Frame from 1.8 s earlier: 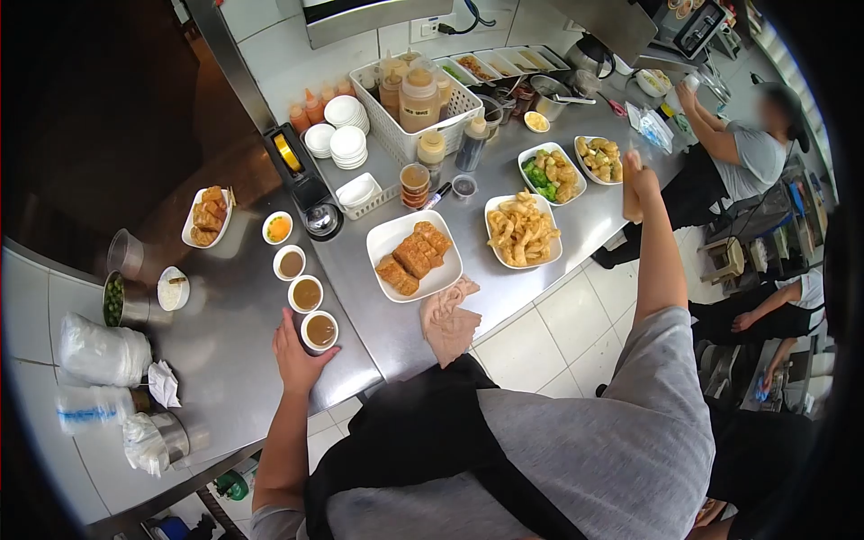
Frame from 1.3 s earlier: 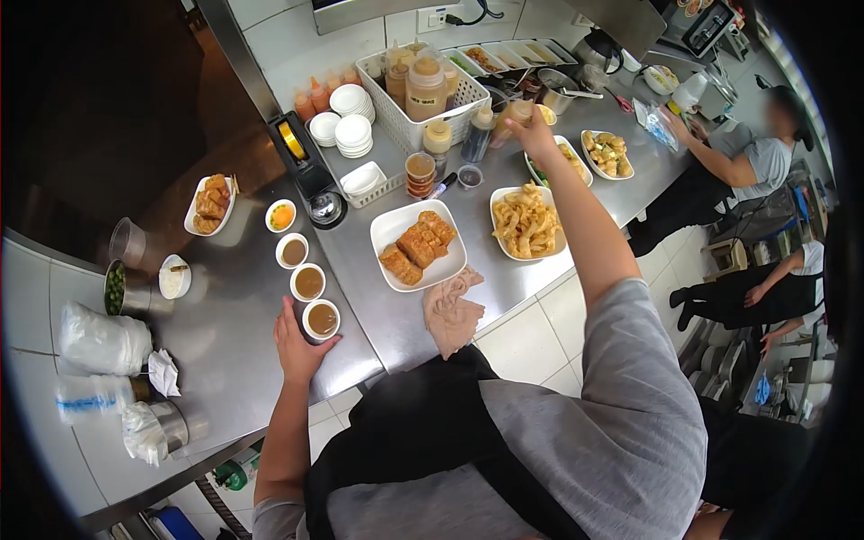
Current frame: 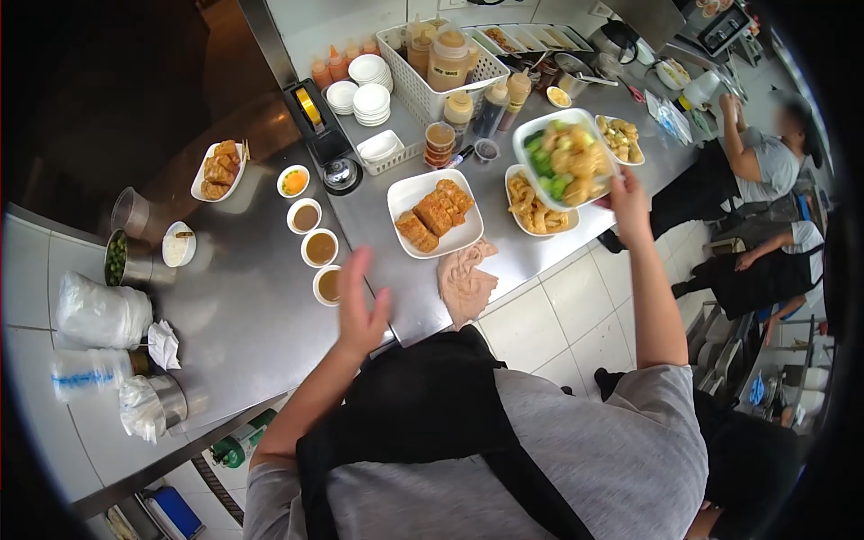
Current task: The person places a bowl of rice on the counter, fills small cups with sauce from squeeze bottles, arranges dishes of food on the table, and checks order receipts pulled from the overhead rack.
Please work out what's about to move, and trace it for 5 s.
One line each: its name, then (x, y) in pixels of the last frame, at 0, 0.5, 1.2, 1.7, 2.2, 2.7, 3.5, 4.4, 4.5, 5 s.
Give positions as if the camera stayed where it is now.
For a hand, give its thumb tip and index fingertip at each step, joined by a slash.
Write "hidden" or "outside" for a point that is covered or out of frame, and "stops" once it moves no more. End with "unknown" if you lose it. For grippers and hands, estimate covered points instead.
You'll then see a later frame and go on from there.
white dish of broccoli stir-fry: (564, 159) (393, 297) (413, 325) (417, 311) (420, 308) (412, 286) (419, 290) (413, 290) stops
pink wiping cloth: (466, 282) (466, 282) (466, 282) (466, 282) (484, 274) (471, 278) (534, 266) (457, 348) (444, 353) (436, 352)
left hand: (383, 291)/(356, 253) (337, 297)/(354, 287) (376, 287)/(386, 289) (373, 282)/(381, 280) (371, 303)/(381, 290) (373, 315)/(377, 304) (378, 308)/(380, 290) (392, 323)/(387, 296) stops
right hand: (610, 177)/(604, 167) (458, 296)/(455, 289) (437, 292)/(430, 286) (466, 289)/(455, 290) (519, 257)/(508, 255) (491, 276)/(493, 254) (573, 250)/(561, 245) (462, 338)/(456, 318) (452, 344)/(449, 324) (453, 334)/(442, 327)

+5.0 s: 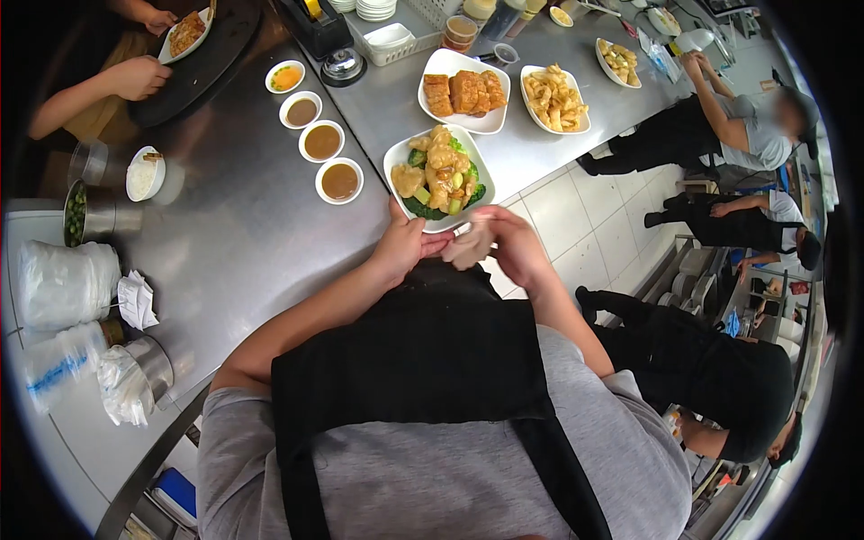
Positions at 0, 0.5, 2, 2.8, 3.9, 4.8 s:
white dish of broccoli stir-fry: (437, 175) (437, 176) (442, 181) (252, 281) (209, 286) (209, 286)
white dish of broccoli stir-fry: (618, 62) (618, 62) (618, 62) (618, 62) (618, 62) (556, 116)
pink wiping cloth: (470, 244) (525, 157) hidden hidden (511, 175) (511, 175)
left hand: (421, 217)/(411, 192) (415, 215)/(397, 194) (404, 194)/(406, 203) (242, 322)/(238, 301) (347, 284)/(314, 266) (514, 208)/(516, 161)
right hand: (489, 222)/(476, 216) (542, 168)/(540, 158) (515, 170)/(513, 155) (501, 169)/(502, 160) (625, 91)/(617, 90) (592, 139)/(579, 120)

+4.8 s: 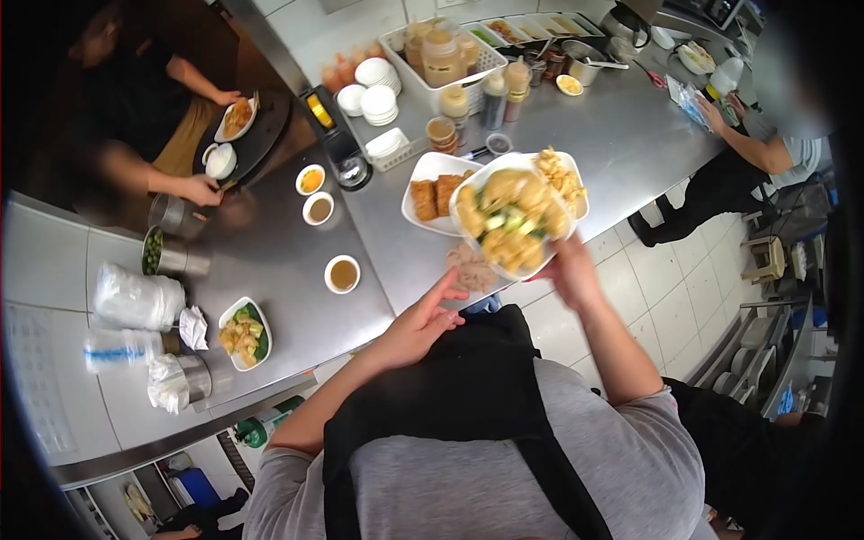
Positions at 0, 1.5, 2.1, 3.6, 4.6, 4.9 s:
white dish of broccoli stir-fry: (513, 216) (418, 290) (416, 291) (420, 290) (209, 392) (228, 367)
left hand: (445, 315)/(453, 271) (368, 276)/(376, 264) (367, 276)/(375, 262) (370, 288)/(383, 277) (206, 419)/(208, 409) (222, 395)/(221, 384)
right hand: (554, 235)/(549, 213) (464, 236)/(459, 229) (452, 266)/(429, 259) (501, 259)/(489, 251) (270, 345)/(273, 322) (273, 325)/(269, 307)

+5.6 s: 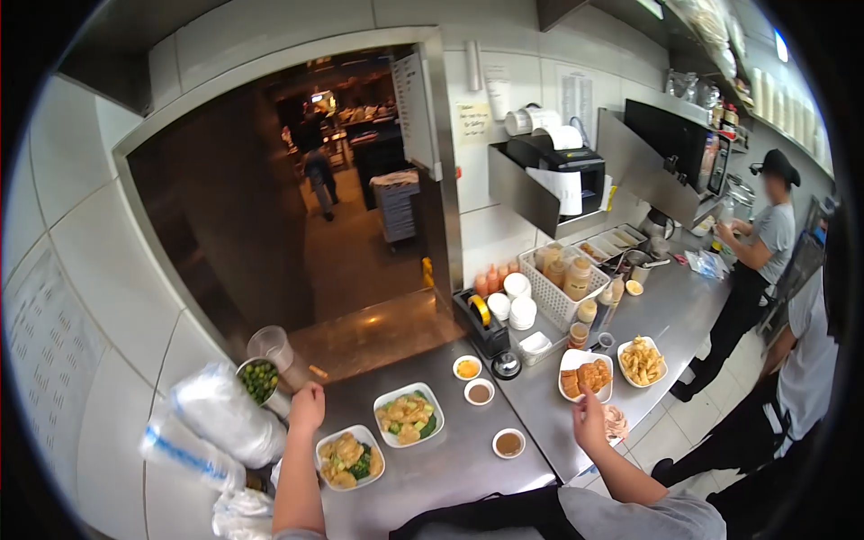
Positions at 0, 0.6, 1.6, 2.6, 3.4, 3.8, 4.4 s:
white dish of broccoli stir-fry: (350, 458) (350, 458) (350, 458) (350, 458) (350, 458) (355, 441) (353, 441)
pink wiping cloth: (613, 424) (597, 422) (584, 423) stops
small orange-brown scrap: (319, 373) hidden (536, 459) (628, 441) hidden hidden hidden
left hand: (320, 395)/(316, 389) (325, 376)/(322, 375) (530, 470)/(537, 466) (614, 450)/(615, 439) (345, 498)/(349, 492) (333, 467)/(350, 462) (380, 483)/(372, 476)
right hand: (574, 412)/(581, 388) (582, 440)/(586, 422) (577, 442)/(579, 427) (634, 431)/(622, 432) (449, 433)/(441, 422) (521, 449)/(525, 417) (600, 306)/(596, 302)

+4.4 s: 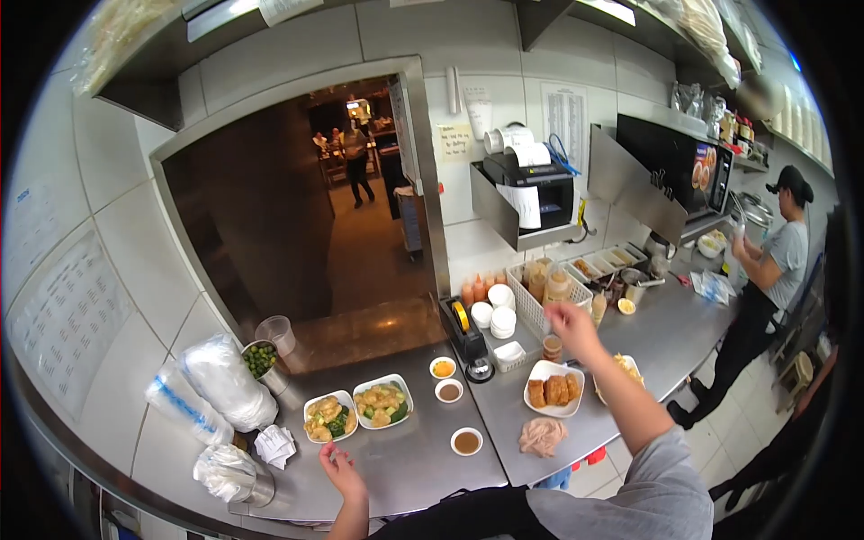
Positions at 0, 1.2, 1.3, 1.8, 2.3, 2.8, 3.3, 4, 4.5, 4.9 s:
long printed order receipt: (289, 8) outside outside outside outside stops
left hand: (336, 451)/(331, 445) (352, 491)/(355, 489) (353, 491)/(356, 489) (354, 490)/(358, 489) (355, 491)/(358, 490) (356, 493)/(359, 492) (356, 493)/(361, 492) (365, 485)/(370, 488) (424, 468)/(430, 472) (421, 471)/(426, 473)
right hand: (550, 315)/(548, 312) outside outside outside (277, 20)/(276, 6) (264, 14)/(270, 1) (286, 51)/(301, 10) (457, 481)/(444, 468) (522, 452)/(512, 442) (554, 198)/(552, 185)

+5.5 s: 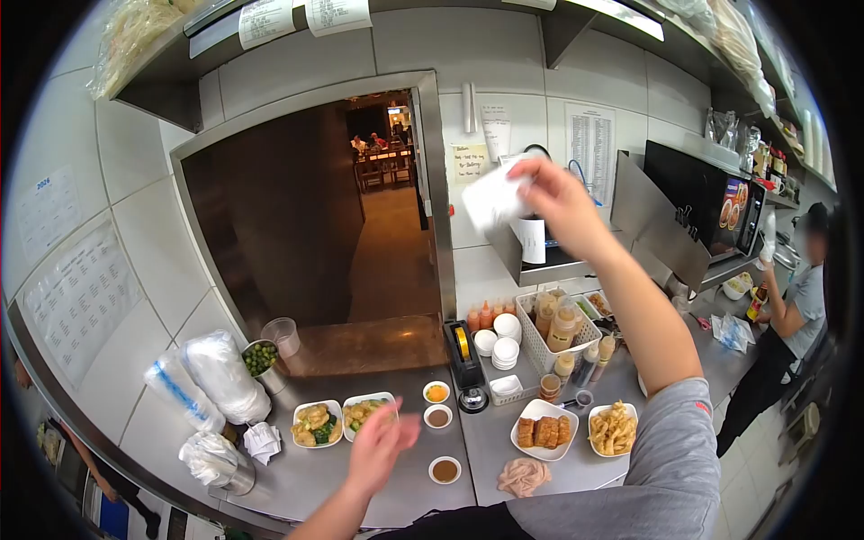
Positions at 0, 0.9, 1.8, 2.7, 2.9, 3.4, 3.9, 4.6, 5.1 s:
curled white order receipt: (497, 197) (446, 301) (319, 345) (248, 386) (267, 381) (272, 388) (272, 420) (425, 332) (403, 298)
small white order slip: hidden (487, 337) (517, 9) (458, 16) (464, 20) (459, 342) (487, 355) hidden hidden
curled printed receipt slips: (516, 165) (516, 165) (516, 165) (516, 165) (516, 165) (516, 165) (516, 165) (401, 213) (437, 264)
left hand: (385, 425)/(402, 410) (412, 292)/(416, 282) (295, 349)/(266, 330) (221, 388)/(224, 381) (240, 384)/(244, 378) (258, 397)/(258, 381) (253, 411)/(260, 418) (348, 294)/(414, 305) (344, 270)/(401, 256)
right hand: (526, 195)/(513, 180) (486, 297)/(470, 304) outside/(522, 0) (482, 20)/(467, 9) (491, 29)/(473, 6) (457, 315)/(455, 317) (467, 195)/(464, 188) (430, 201)/(409, 199) (466, 255)/(437, 253)

